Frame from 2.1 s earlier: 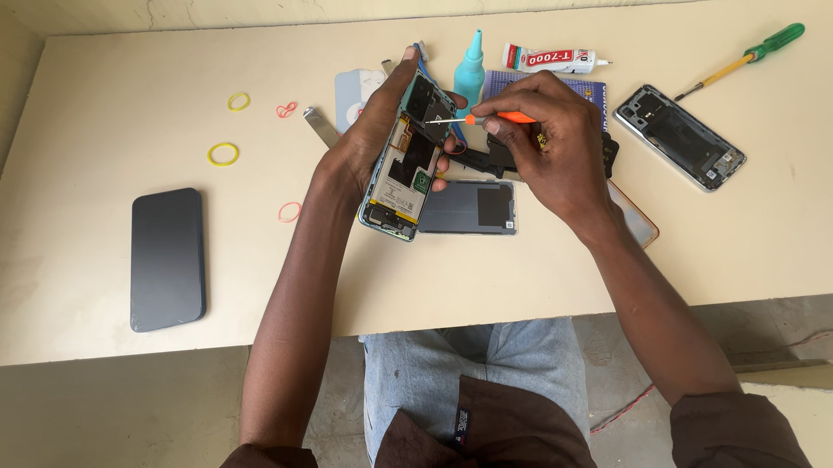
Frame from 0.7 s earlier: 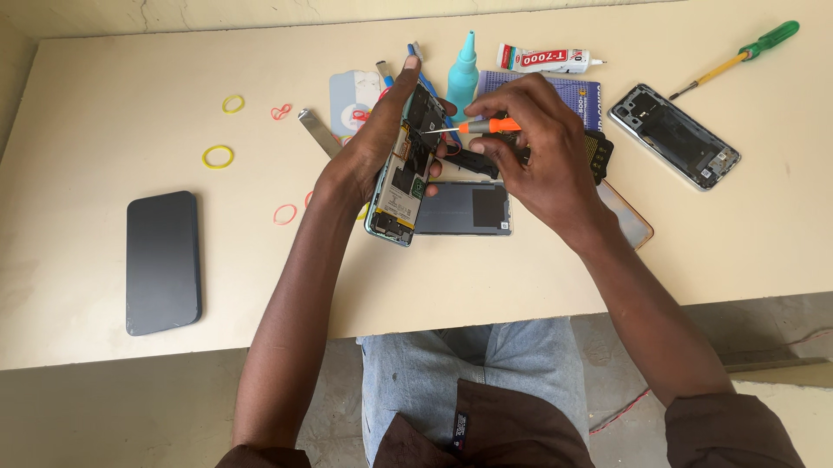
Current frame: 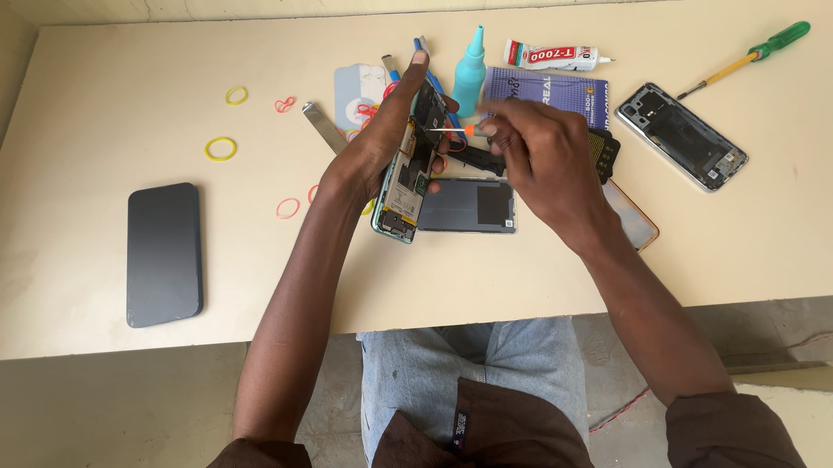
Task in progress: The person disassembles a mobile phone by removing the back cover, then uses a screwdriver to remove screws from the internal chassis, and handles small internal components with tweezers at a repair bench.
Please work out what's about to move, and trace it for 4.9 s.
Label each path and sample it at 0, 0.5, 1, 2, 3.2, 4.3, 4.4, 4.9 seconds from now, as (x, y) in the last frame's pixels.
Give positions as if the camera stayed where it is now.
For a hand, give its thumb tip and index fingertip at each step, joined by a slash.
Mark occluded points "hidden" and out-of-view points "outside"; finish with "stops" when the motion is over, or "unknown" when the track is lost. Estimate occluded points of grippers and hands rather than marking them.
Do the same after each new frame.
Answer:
opened teal smartphone: (410, 161) (410, 163) (406, 165) (405, 161) (410, 163) (428, 198) (426, 193) (407, 146)
small orange screwdriver: (482, 130) (486, 124) (484, 126) (485, 121) (502, 124) (524, 131) (526, 127) (517, 90)
left hand: (418, 53)/(455, 117) (418, 55)/(455, 117) (418, 58)/(454, 121) (414, 53)/(447, 118) (439, 64)/(452, 106) (495, 194)/(455, 151) (498, 166)/(461, 152) (394, 33)/(473, 78)
right hand: (492, 129)/(477, 109) (482, 122)/(481, 90) (482, 127)/(487, 91) (484, 126)/(479, 98) (502, 135)/(485, 116) (517, 146)/(501, 127) (519, 137)/(506, 117) (520, 99)/(520, 84)

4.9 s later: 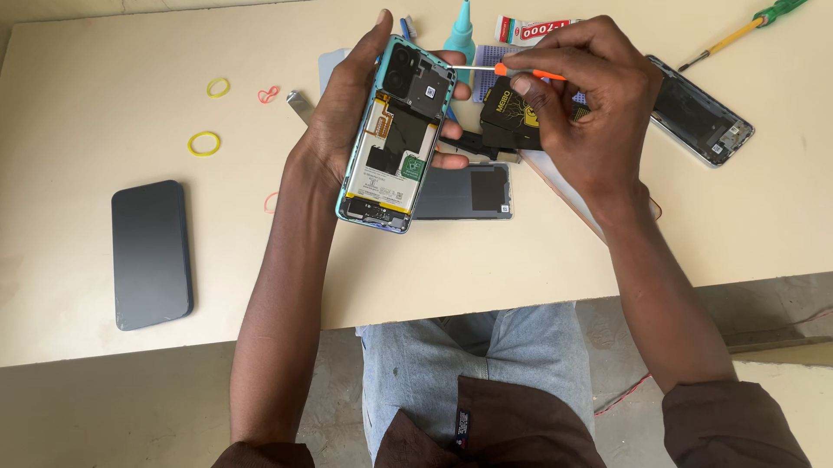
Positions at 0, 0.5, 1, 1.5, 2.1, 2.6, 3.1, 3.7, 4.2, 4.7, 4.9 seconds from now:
opened teal smartphone: (397, 134) (399, 143) (405, 154) stops
small orange screwdriver: (512, 70) (494, 82) (489, 95) (500, 91) (489, 98) (486, 93) (490, 92) (497, 97) (494, 93) (495, 102) (497, 99)
left hand: (378, 12)/(465, 58) (395, 26)/(463, 70) (418, 39)/(464, 91) (417, 38)/(463, 96) (413, 40)/(460, 99) stops
right hand: (514, 79)/(514, 63) (508, 89)/(500, 80) (497, 91)/(495, 77) (501, 81)/(496, 54) (510, 92)/(496, 85) (496, 90)/(489, 74) (494, 96)/(493, 77) (496, 91)/(493, 74) (494, 95)/(491, 75) (499, 94)/(490, 77) (490, 98)/(488, 71)

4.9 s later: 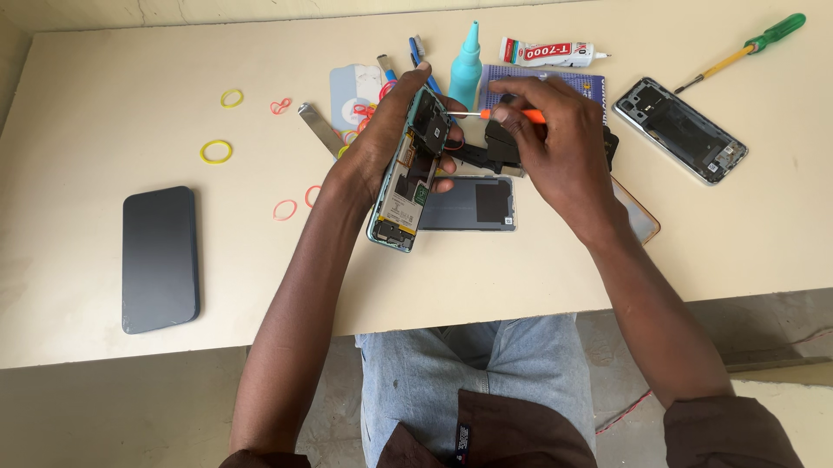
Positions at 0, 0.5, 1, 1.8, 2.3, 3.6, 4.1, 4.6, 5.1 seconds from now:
opened teal smartphone: (410, 170) (408, 170) (399, 157) (377, 131) (377, 131) (373, 148) (372, 145) (371, 143) (373, 149)
small orange screwdriver: (501, 114) (503, 122) (584, 100) (572, 122) stops
black tweezers: hidden hidden hidden hidden hidden (411, 87) (411, 87) (417, 104) (418, 100)
flat black plastic piece: (478, 157) (478, 157) (478, 157) (472, 155) (475, 166) (449, 177) stops
left hand: (421, 64)/(460, 114) (421, 65)/(463, 113) (427, 68)/(450, 87) (382, 55)/(399, 30) (385, 57)/(399, 42) (387, 89)/(368, 83) (386, 91)/(379, 86) (384, 84)/(389, 77) (387, 94)/(380, 91)
right hand: (494, 114)/(492, 89) (496, 124)/(492, 99) (575, 101)/(580, 86) (491, 161)/(490, 136) (486, 174)/(482, 149) (435, 115)/(450, 101) (443, 104)/(454, 100) (437, 123)/(452, 108) (442, 121)/(459, 119)

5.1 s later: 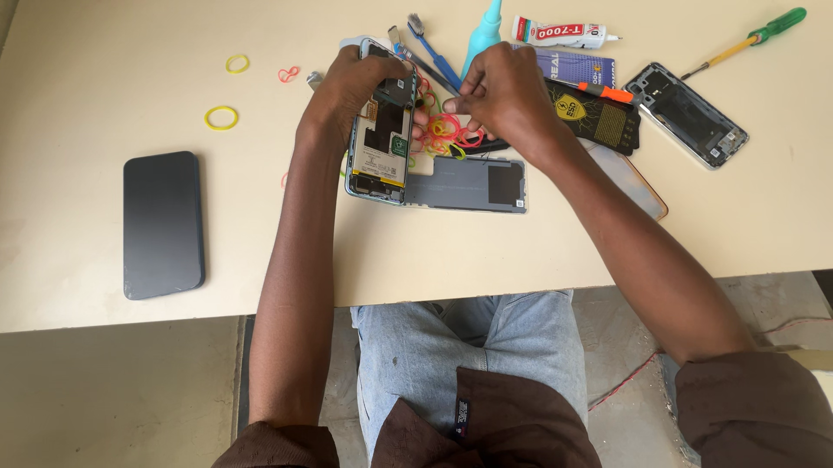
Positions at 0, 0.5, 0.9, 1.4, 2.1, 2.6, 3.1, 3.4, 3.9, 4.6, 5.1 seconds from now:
opened teal smartphone: (383, 127) (404, 136) (390, 150) (385, 126) (386, 117) (407, 135) (422, 136) (424, 138) (429, 140) (399, 123) (397, 122)
black tweezers: (435, 77) (527, 54) (501, 136) (500, 108) (494, 131) (563, 60) (547, 98) (541, 102) (549, 104) (552, 119) (533, 141)
grey phone back cover: (461, 183) (461, 183) (460, 191) (459, 172) (464, 185) (477, 170) stops
left hand: (402, 70)/(393, 68) (449, 88)/(462, 78) (438, 106)/(432, 110) (415, 72)/(402, 67) (421, 56)/(424, 49) (452, 99)/(471, 70) (468, 98)/(481, 71) (471, 96)/(482, 73) (468, 75)/(486, 73) (422, 20)/(449, 49) (412, 22)/(436, 47)
right hand: (451, 104)/(469, 103) (508, 82)/(510, 64) (501, 154)/(489, 155) (491, 130)/(481, 130) (485, 141)/(470, 141) (522, 90)/(526, 74) (500, 96)/(513, 91) (497, 99)/(511, 99) (502, 103)/(515, 100) (506, 132)/(518, 129) (500, 169)/(499, 162)

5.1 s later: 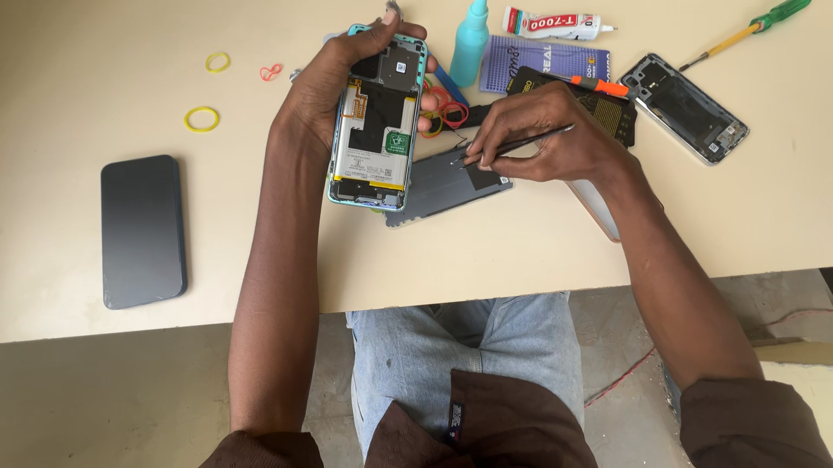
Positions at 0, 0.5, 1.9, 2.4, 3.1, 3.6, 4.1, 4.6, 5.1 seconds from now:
opened teal smartphone: (377, 120) (380, 118) (388, 155) (401, 135) (417, 134) (415, 136) (415, 134) (407, 120) (404, 106)
black tweezers: (519, 143) (532, 134) (538, 126) (560, 82) (536, 123) (533, 123) (534, 114) (550, 114) (541, 139)
left hand: (387, 10)/(418, 35) (394, 15)/(423, 37) (445, 89)/(449, 114) (432, 112)/(457, 51) (440, 112)/(466, 45) (444, 109)/(463, 45) (448, 94)/(468, 44) (423, 68)/(439, 62) (417, 58)/(421, 47)
right hand: (489, 167)/(487, 160) (493, 162)/(501, 154) (497, 158)/(506, 140) (507, 93)/(517, 80) (488, 117)/(504, 113) (486, 118)/(501, 117) (494, 111)/(509, 113) (504, 118)/(518, 120) (504, 160)/(505, 158)

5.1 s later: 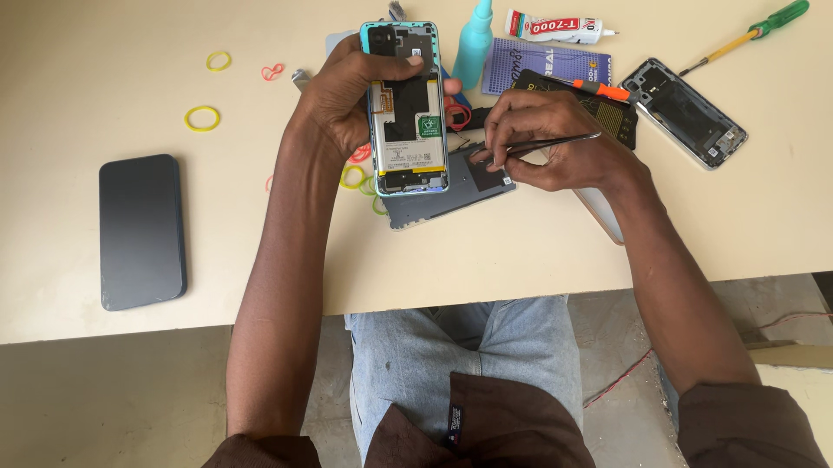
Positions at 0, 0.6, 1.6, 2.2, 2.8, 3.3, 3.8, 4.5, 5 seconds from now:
opened teal smartphone: (405, 109) (411, 105) (408, 102) (407, 101) (426, 103) (430, 112) (443, 124) (446, 127) (450, 121)
black tweezers: (540, 143) (530, 144) (542, 144) (538, 145) (574, 76) (610, 62) (540, 113) (530, 119) (527, 119)
left hand: (418, 62)/(423, 50) (426, 56)/(433, 39) (422, 55)/(430, 35) (421, 54)/(426, 27) (421, 74)/(442, 45) (407, 78)/(437, 7) (438, 105)/(459, 25) (441, 106)/(461, 26) (441, 94)/(459, 23)
right hand: (504, 163)/(505, 161) (487, 164)/(507, 156) (483, 154)/(500, 157) (474, 157)/(497, 142) (524, 77)/(529, 69) (563, 55)/(543, 59) (490, 104)/(501, 95) (487, 110)/(498, 107) (487, 110)/(498, 109)

